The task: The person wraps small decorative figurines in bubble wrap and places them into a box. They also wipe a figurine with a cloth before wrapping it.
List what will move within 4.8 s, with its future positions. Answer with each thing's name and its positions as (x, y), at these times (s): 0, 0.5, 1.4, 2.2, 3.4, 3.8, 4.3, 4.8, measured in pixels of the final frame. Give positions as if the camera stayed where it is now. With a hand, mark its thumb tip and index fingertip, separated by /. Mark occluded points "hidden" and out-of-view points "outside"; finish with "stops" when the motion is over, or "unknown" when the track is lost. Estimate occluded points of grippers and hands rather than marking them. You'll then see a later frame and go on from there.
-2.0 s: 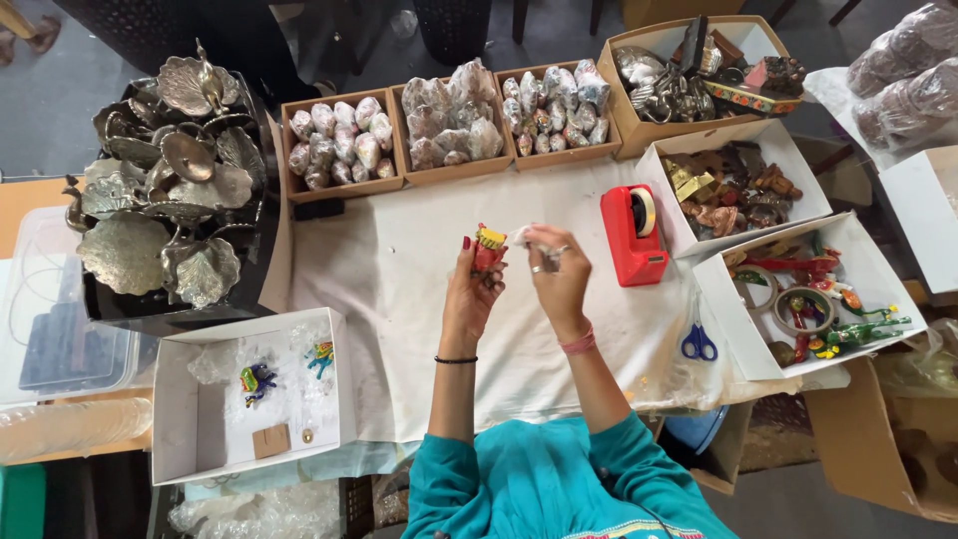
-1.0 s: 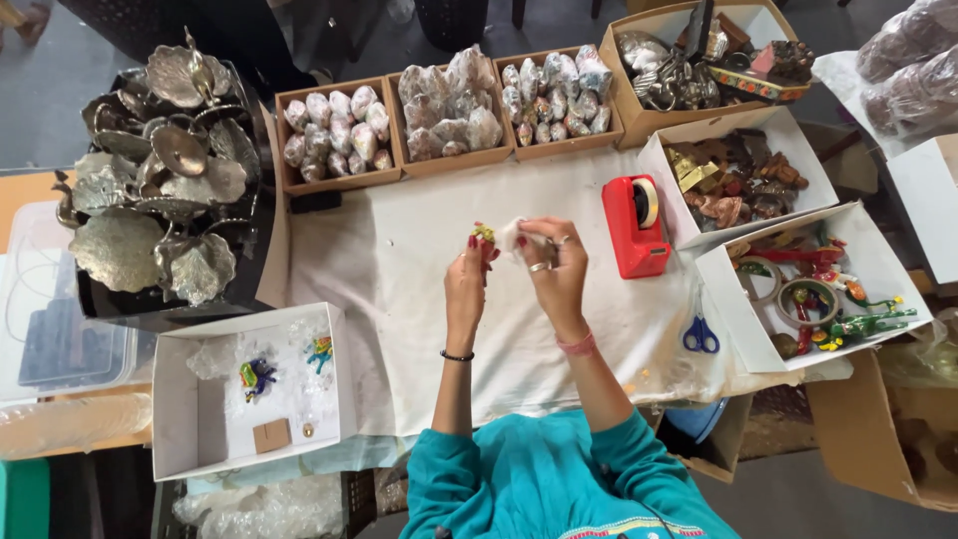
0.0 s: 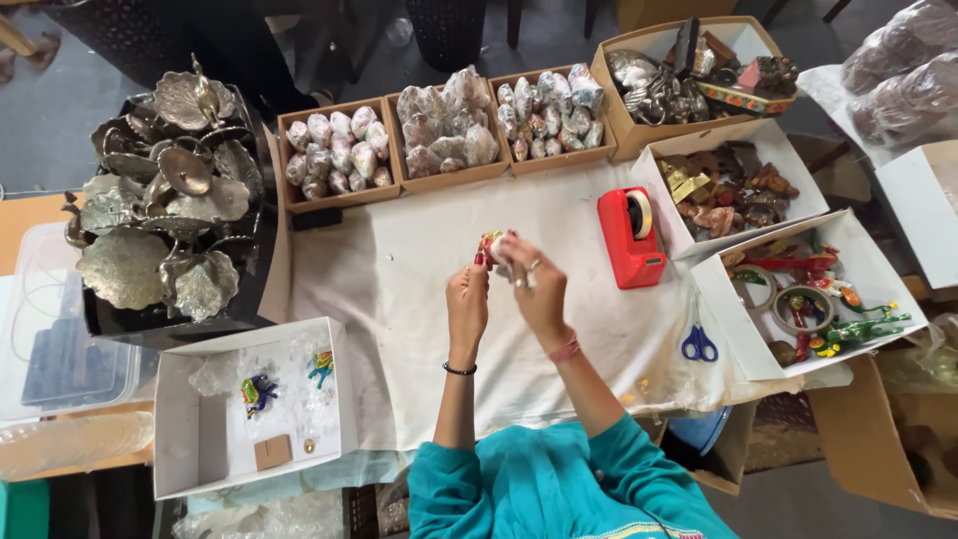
red and gold painted figurine: (489, 247) (489, 253) (491, 261) (476, 248) (493, 284) (489, 276) stops
small white wiping cloth: (506, 252) (502, 247) (499, 275) (514, 248) (503, 261) (511, 252) (508, 271) (502, 288)
left hand: (477, 261)/(487, 286) (488, 261)/(490, 291) (487, 268)/(486, 291) (477, 259)/(469, 241) (475, 256)/(485, 268) (467, 254)/(496, 262) (462, 255)/(482, 264) (470, 259)/(478, 265)
right hand: (513, 254)/(504, 240) (503, 263)/(492, 255) (519, 252)/(509, 243) (535, 241)/(536, 235) (504, 263)/(501, 255) (526, 249)/(528, 238) (516, 257)/(512, 252) (497, 271)/(498, 266)

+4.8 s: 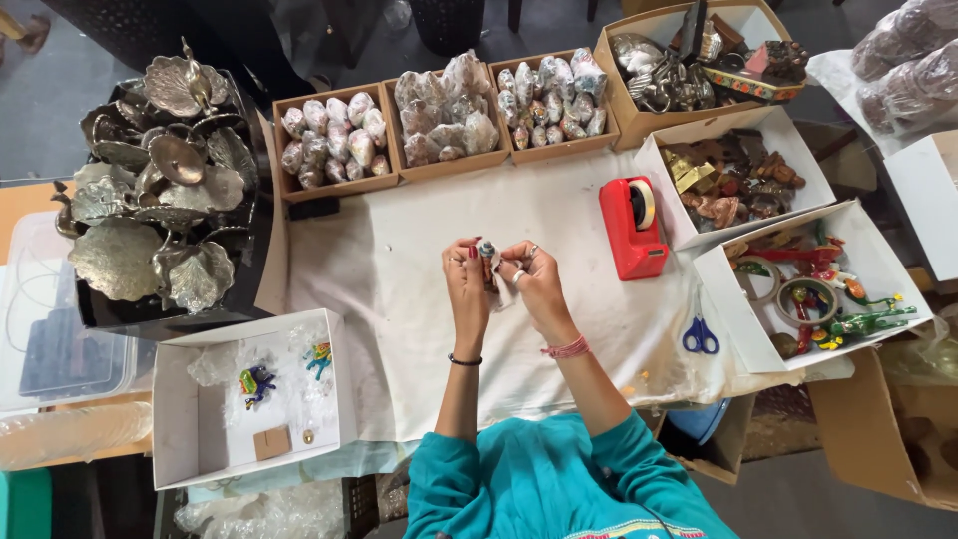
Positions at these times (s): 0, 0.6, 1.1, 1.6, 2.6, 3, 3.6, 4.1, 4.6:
red and gold painted figurine: (486, 262) (470, 258) (469, 262) (463, 263) (477, 257) (480, 260) (467, 254) (476, 272) (506, 275)
small white wiping cloth: (504, 280) (491, 270) (503, 280) (492, 260) (504, 264) (506, 278) (489, 266) (587, 293) (661, 310)
left hand: (471, 251)/(480, 257) (454, 249)/(470, 236) (447, 255)/(465, 241) (445, 256)/(462, 240) (464, 251)/(472, 244) (463, 251)/(472, 240) (455, 253)/(465, 246) (455, 259)/(469, 252) (521, 277)/(506, 267)
right hand: (499, 263)/(500, 258) (490, 268)/(493, 255) (503, 260)/(501, 259) (488, 272)/(495, 259) (519, 259)/(512, 249) (516, 260)/(509, 252) (479, 276)/(482, 270) (604, 288)/(597, 277) (631, 333)/(636, 320)

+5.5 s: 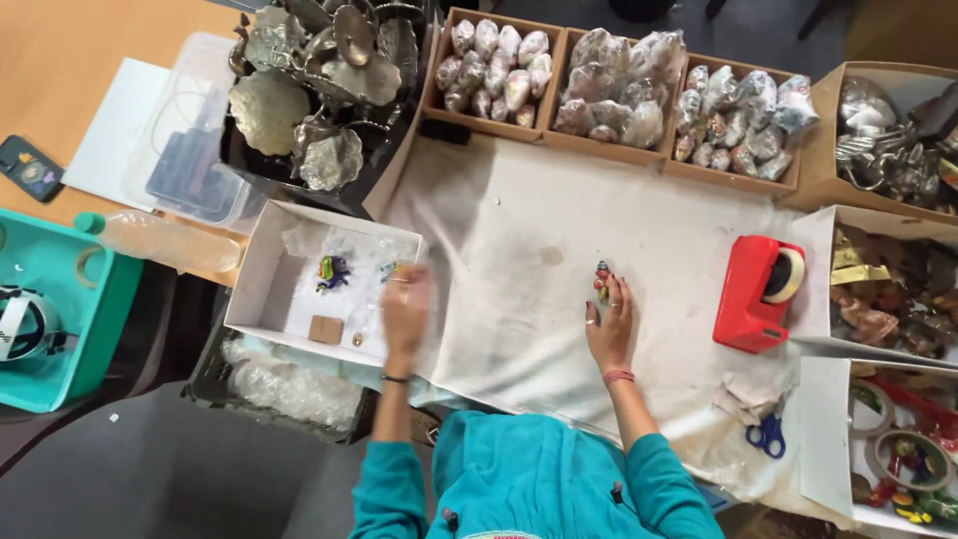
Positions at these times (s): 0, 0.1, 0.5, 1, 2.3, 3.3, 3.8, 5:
clear bubble wrap sheet: hidden hidden hidden (369, 264) (582, 301) (590, 302) (562, 304) (597, 345)
left hand: (426, 278)/(423, 270) (360, 273)/(353, 267) (343, 292)/(330, 292) (379, 250)/(374, 252) (556, 319)/(552, 299) (565, 322)/(561, 291) (546, 322)/(573, 303) (338, 306)/(326, 292)
right hand: (590, 305)/(612, 276) (587, 305)/(607, 277) (584, 307)/(605, 279) (585, 308)/(606, 280) (599, 299)/(595, 294) (579, 321)/(576, 302) (595, 320)/(593, 306) (632, 335)/(635, 329)

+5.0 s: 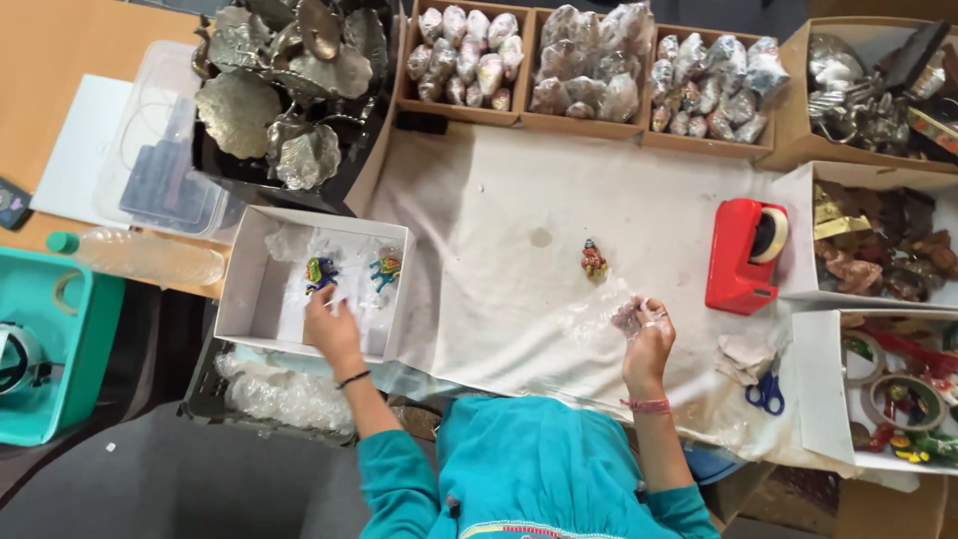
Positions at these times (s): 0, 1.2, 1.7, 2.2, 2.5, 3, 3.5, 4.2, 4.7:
clear bubble wrap sheet: (606, 320) (589, 313) (591, 319) (591, 316) (587, 314) (588, 317) (641, 314) (566, 299) (574, 314)
dark blue elephant figurine: (320, 274) (320, 274) (326, 266) (327, 271) (327, 280) (320, 267) (320, 268) (338, 265) (338, 265)
teal painted animal figurine: (385, 269) (385, 269) (385, 269) (348, 274) (336, 277) (372, 281) stops
left hand: (344, 300)/(331, 287) (358, 291)/(351, 288) (354, 287)/(331, 257) (372, 274)/(341, 261) (352, 281)/(323, 267) (337, 273)/(328, 267) (330, 253)/(316, 249) (575, 323)/(578, 305) (573, 325)/(573, 290)
right hand: (641, 307)/(644, 301) (625, 316)/(622, 306) (625, 317)/(622, 307) (626, 319)/(623, 311) (623, 318)/(619, 311) (623, 319)/(620, 312) (676, 311)/(681, 301) (570, 337)/(568, 327) (589, 325)/(594, 316)

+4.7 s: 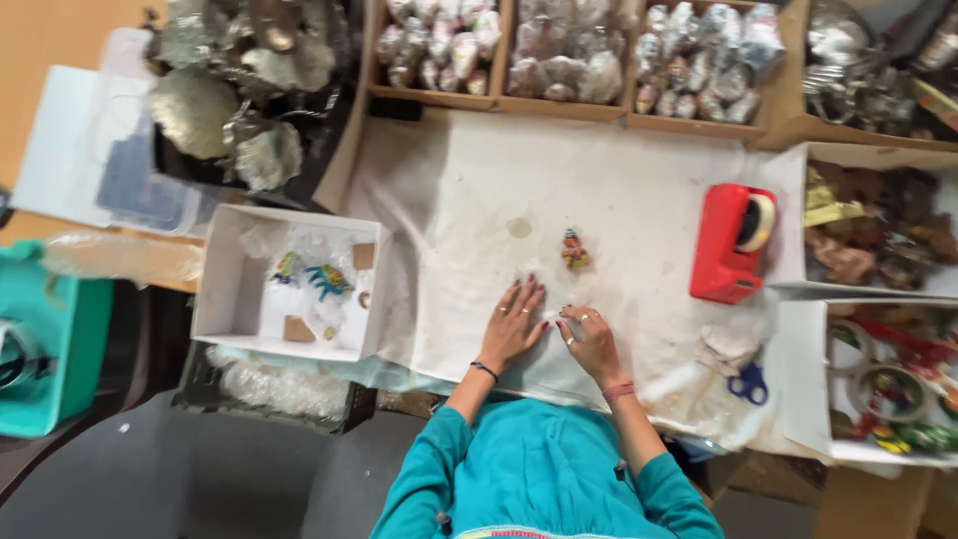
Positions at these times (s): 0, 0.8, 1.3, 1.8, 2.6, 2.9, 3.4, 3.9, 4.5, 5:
red and gold painted figurine: (573, 250) (620, 275) (646, 314) (632, 307) (606, 246) (598, 263) (637, 260) (608, 262) (637, 251) (637, 271)
clear bubble wrap sheet: (542, 311) (553, 289) (572, 263) (564, 271) (564, 266) (562, 264) (566, 269) stops
left hand: (542, 321)/(540, 287) (578, 312)/(553, 269) (594, 274)/(564, 231) (589, 285)/(564, 245) (588, 295)/(568, 232) (585, 299)/(557, 225) (582, 293)/(580, 258) (580, 290)/(577, 267) (579, 290)/(584, 254) (581, 296)/(569, 238)
right hand: (558, 321)/(563, 312) (613, 281)/(623, 262) (648, 320)/(645, 301) (633, 318)/(640, 298) (605, 260)/(622, 230) (597, 271)/(604, 254) (640, 261)/(652, 257) (597, 256)/(599, 254) (629, 246)/(643, 234) (623, 279)/(646, 256)

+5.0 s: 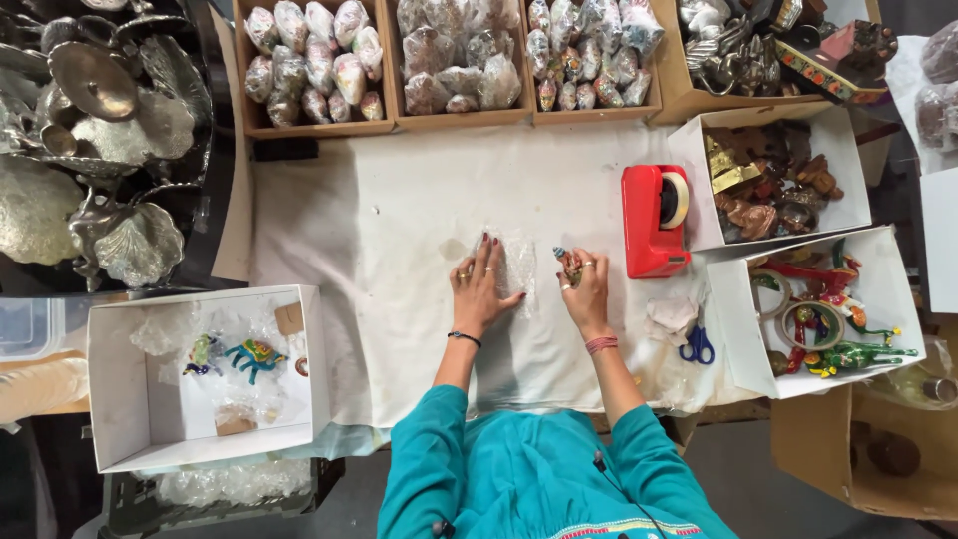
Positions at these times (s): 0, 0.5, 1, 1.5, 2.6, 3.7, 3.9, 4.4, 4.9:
red and gold painted figurine: (569, 265) (505, 262) (500, 265) (499, 283) (493, 274) (496, 274) (494, 275) (492, 281) (497, 273)
left hand: (520, 299)/(496, 244) (522, 305)/(469, 243) (431, 290)/(434, 270) (480, 281)/(469, 246) (504, 303)/(463, 257) (483, 303)/(481, 290) (483, 299)/(483, 291) (496, 291)/(496, 283) (479, 294)/(454, 280)
right hand: (557, 275)/(574, 248) (499, 272)/(503, 249) (499, 278)/(497, 253) (512, 290)/(496, 268) (484, 282)/(500, 267) (531, 277)/(547, 254) (505, 282)/(506, 263) (502, 286)/(495, 274) (508, 276)/(504, 269)

